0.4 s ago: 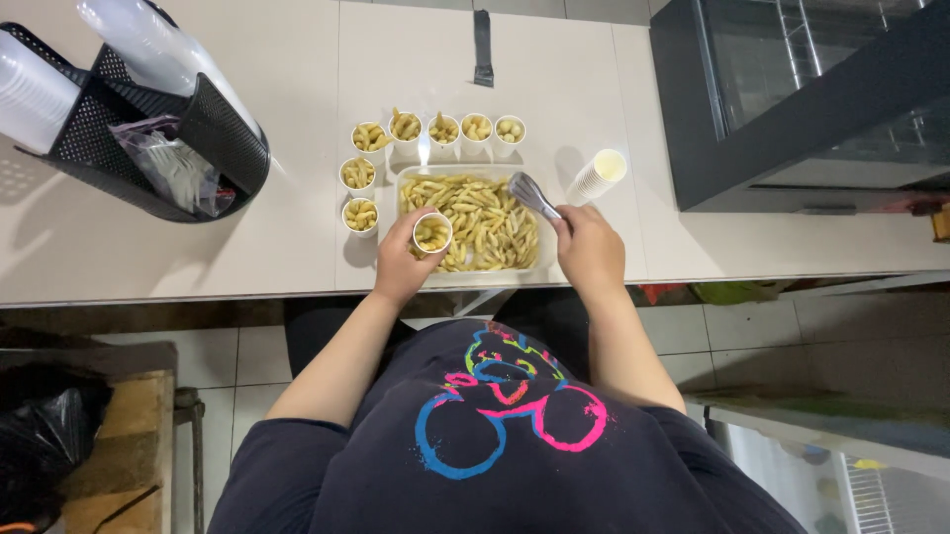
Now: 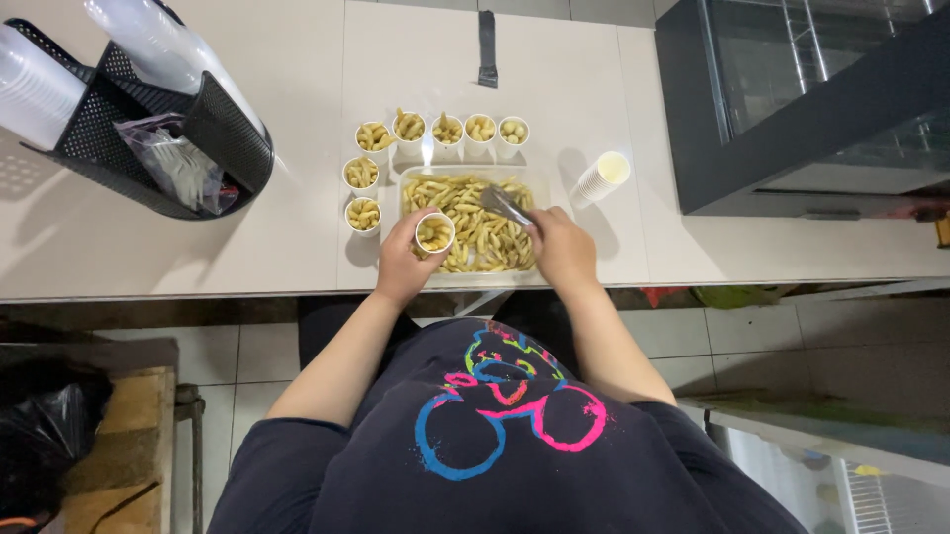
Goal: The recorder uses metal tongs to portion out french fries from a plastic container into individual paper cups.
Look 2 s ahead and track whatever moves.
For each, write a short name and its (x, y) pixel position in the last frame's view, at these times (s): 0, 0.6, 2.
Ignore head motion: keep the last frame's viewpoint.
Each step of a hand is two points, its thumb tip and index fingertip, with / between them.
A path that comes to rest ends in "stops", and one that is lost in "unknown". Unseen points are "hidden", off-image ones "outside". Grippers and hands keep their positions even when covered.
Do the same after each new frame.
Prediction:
metal tongs: (509, 208) (500, 242) (491, 198)
white paper cup of fries: (433, 234) (415, 225) (428, 231)
left hand: (448, 247)/(432, 211) (437, 238)/(414, 201) (445, 244)/(427, 207)
right hand: (528, 227)/(529, 216) (526, 249)/(515, 245) (518, 225)/(515, 211)

